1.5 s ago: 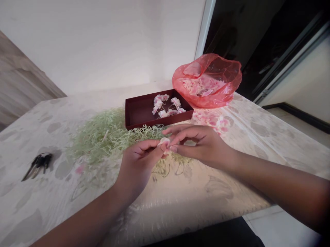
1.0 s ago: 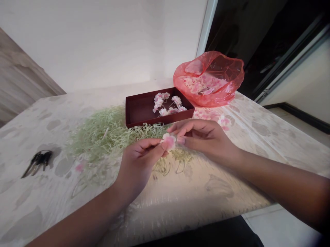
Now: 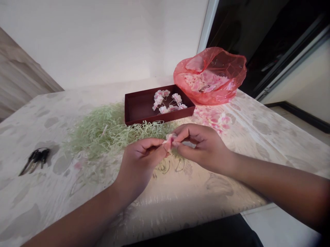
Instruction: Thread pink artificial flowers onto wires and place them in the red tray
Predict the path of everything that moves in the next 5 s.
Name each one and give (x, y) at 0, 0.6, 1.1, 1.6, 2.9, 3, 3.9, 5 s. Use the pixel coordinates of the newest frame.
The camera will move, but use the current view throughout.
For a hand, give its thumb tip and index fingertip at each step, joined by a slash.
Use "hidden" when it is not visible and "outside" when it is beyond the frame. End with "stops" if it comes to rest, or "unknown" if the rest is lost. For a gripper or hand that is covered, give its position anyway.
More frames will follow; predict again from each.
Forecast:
pink artificial flower: (170, 141) (169, 142) (169, 143) (170, 143) (176, 135) (175, 137) (181, 143) (178, 148)
left hand: (171, 144)/(171, 147) (170, 144)/(170, 148) (168, 145)/(170, 147) (167, 143)/(169, 147) (187, 170)/(180, 167) (186, 169)/(183, 171) (174, 150)/(175, 153) (172, 149)/(173, 156)
right hand: (175, 148)/(178, 147) (173, 147)/(176, 146) (172, 145)/(177, 145) (172, 146)/(171, 143) (173, 140)/(178, 141) (173, 141)/(177, 142) (178, 143)/(182, 146) (175, 150)/(178, 151)

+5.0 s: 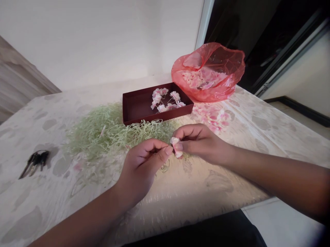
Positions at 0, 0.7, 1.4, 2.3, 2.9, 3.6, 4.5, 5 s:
pink artificial flower: (177, 147) (176, 150) (182, 137) (194, 154) (202, 167) stops
pale pink petal layer: hidden hidden hidden hidden hidden hidden (180, 127) (176, 134)
thin green stem: (171, 145) (171, 150) (174, 140) hidden hidden hidden hidden hidden
left hand: (170, 148)/(171, 155) (169, 152)/(171, 160) (166, 150)/(171, 147) (182, 171)/(191, 159) (171, 163)/(185, 156) (166, 148)/(159, 158) (163, 142)/(161, 156) (161, 141)/(159, 157)
right hand: (173, 149)/(177, 150) (172, 156)/(177, 153) (177, 135)/(184, 140) (196, 122)/(198, 120) (199, 115)/(204, 117) (189, 109)/(193, 113) (180, 122)/(181, 124) (176, 127)/(176, 129)

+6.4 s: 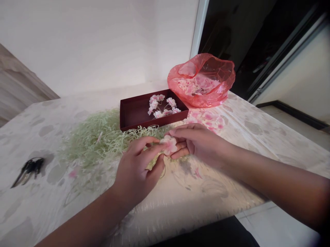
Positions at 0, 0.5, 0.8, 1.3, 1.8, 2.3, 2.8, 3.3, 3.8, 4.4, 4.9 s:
pink artificial flower: (168, 145) (169, 146) (157, 143) (154, 142) (156, 143) (156, 143) (157, 143) (157, 145) (160, 147) (162, 144) (161, 144)
left hand: (159, 155)/(167, 146) (160, 153)/(165, 149) (152, 145)/(154, 150) (151, 144)/(150, 149) (153, 144)/(153, 150) (154, 143)/(154, 149) (155, 143)/(155, 147) (156, 146)/(157, 149) (159, 146)/(159, 152) (159, 150)/(161, 147) (161, 149)/(161, 148)
right hand: (168, 133)/(168, 138) (167, 134)/(165, 140) (170, 137)/(169, 137) (174, 149)/(172, 148) (177, 145)/(173, 144) (174, 139)/(170, 140) (168, 142)/(164, 139) (166, 147)/(169, 148) (163, 150)/(167, 150) (163, 147)/(169, 146) (164, 152)/(164, 147)

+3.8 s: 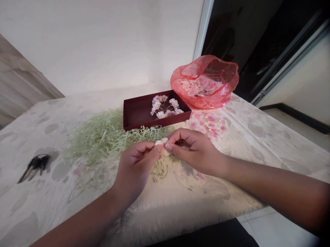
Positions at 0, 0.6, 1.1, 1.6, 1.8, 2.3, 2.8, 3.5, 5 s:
pink artificial flower: (163, 146) (165, 144) (164, 143) (166, 143) (167, 142) (169, 145) (174, 136) (173, 141) (172, 145)
left hand: (162, 146)/(162, 152) (162, 149)/(164, 146) (164, 149)/(164, 148) (164, 148)/(164, 149) (164, 148)/(164, 151) (164, 150)/(165, 151) (175, 173)/(181, 169) (167, 151)/(164, 163) (166, 151)/(166, 163)
right hand: (166, 149)/(170, 149) (167, 147)/(172, 146) (168, 151)/(167, 147) (167, 153)/(166, 149) (167, 150)/(167, 149) (168, 152)/(170, 149) (171, 140)/(173, 140) (169, 141)/(173, 147) (172, 151)/(175, 152)

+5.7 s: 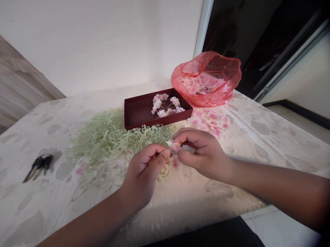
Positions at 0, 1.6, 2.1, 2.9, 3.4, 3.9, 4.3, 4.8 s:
pink artificial flower: (173, 146) (182, 180) stops
pink artificial flower: hidden (189, 129) (189, 129) (184, 128) (179, 130) (171, 143) (164, 144) (163, 144)
left hand: (168, 151)/(169, 162) (181, 168)/(184, 169) (179, 165)/(178, 170) (171, 156)/(171, 148) (163, 149)/(168, 146) (162, 149)/(166, 140) (164, 144)/(164, 145) (164, 144)/(164, 146)

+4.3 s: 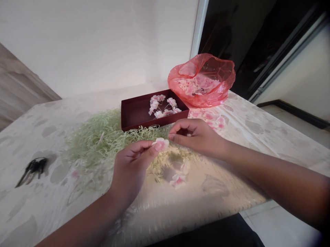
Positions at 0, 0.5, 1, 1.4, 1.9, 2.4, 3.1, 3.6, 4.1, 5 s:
left hand: (161, 144)/(160, 145) (161, 145)/(160, 146) (160, 145)/(158, 145) (161, 144)/(159, 147) (161, 146)/(158, 147) (164, 149)/(162, 149) (167, 151)/(165, 152) stops
right hand: (170, 139)/(172, 140) (175, 146)/(173, 146) (178, 142)/(176, 140) (170, 141)/(169, 137) (167, 148)/(167, 146) (168, 150)/(172, 148) (168, 150)/(170, 150) (167, 152)/(170, 150) (168, 157)/(172, 155) (169, 155)/(173, 154)

